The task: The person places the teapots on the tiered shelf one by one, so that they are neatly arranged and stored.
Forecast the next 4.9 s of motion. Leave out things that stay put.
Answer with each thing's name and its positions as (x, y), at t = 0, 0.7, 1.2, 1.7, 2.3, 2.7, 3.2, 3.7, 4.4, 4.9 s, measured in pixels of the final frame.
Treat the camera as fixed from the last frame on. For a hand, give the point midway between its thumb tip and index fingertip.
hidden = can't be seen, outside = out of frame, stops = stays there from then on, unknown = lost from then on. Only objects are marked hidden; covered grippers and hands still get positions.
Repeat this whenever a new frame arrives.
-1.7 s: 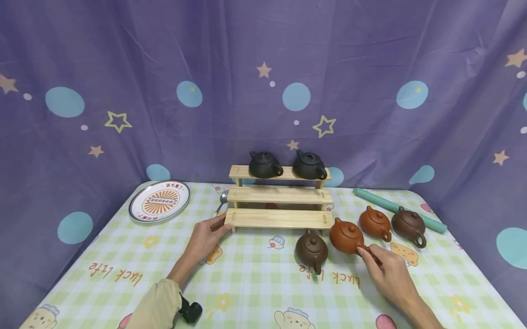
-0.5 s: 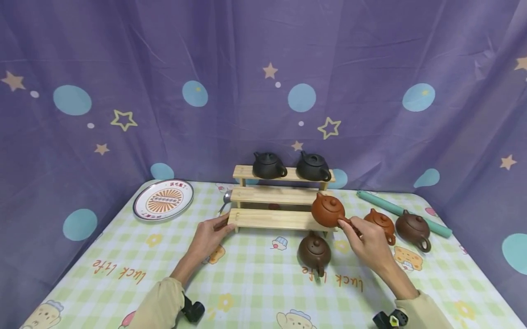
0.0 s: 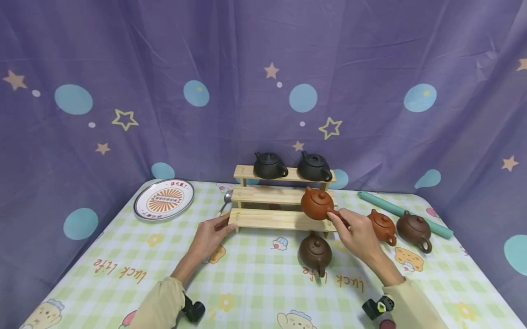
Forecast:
reddish-orange clay teapot: (317, 204) (298, 196) (285, 195) (275, 194) (271, 193) stops
right hand: (327, 222) (308, 213) (294, 210) (283, 207) (279, 206) stops

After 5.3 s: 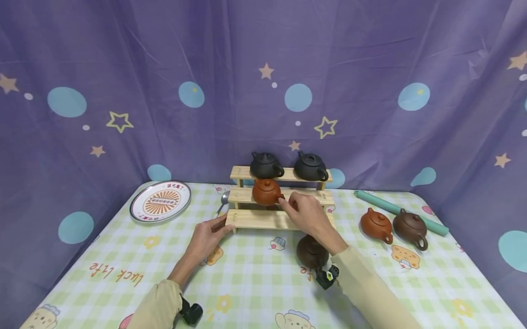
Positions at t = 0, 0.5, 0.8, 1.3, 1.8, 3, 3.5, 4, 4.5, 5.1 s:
right hand: (279, 205) (289, 213) (297, 220) (312, 232) (319, 247) (315, 273) (310, 275) (311, 274) (313, 275) (318, 271)

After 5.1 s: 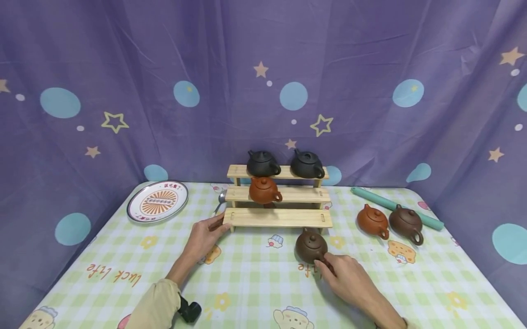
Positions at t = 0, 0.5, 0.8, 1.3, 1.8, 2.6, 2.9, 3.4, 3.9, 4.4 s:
dark brown clay teapot: (311, 247) (313, 245) (311, 245) (316, 234) (318, 223) (317, 206) (316, 201) (312, 195) stops
right hand: (315, 268) (321, 263) (322, 261) (326, 251) (328, 241) (327, 224) (326, 219) (322, 212) (318, 210) (318, 208)

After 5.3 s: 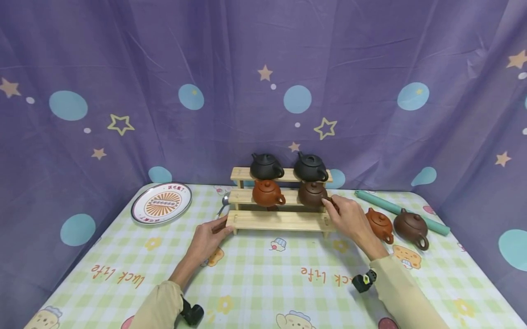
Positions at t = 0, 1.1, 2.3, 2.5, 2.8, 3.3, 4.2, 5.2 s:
right hand: (322, 207) (327, 218) (371, 236) (377, 237) (383, 240) (387, 244) (382, 241) (384, 239)

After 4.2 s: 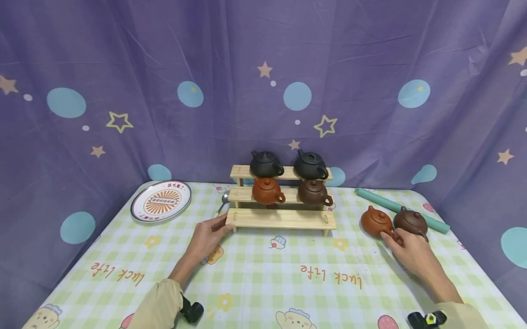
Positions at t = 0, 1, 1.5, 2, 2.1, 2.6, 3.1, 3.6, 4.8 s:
reddish-orange clay teapot: (376, 223) (377, 223) (375, 222) (371, 218) (372, 217) (368, 217) (360, 222) (342, 227) (299, 224)
right hand: (382, 239) (384, 237) (384, 236) (382, 233) (381, 232) (379, 234) (371, 239) (352, 242) (309, 237)

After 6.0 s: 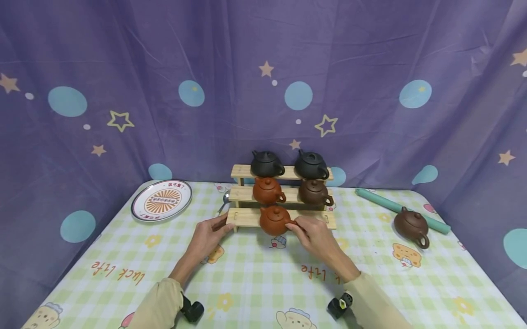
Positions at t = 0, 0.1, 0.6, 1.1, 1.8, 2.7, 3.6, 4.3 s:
right hand: (285, 230) (284, 230) (280, 228) (280, 228) (278, 226) (277, 224) (285, 224) (308, 226)

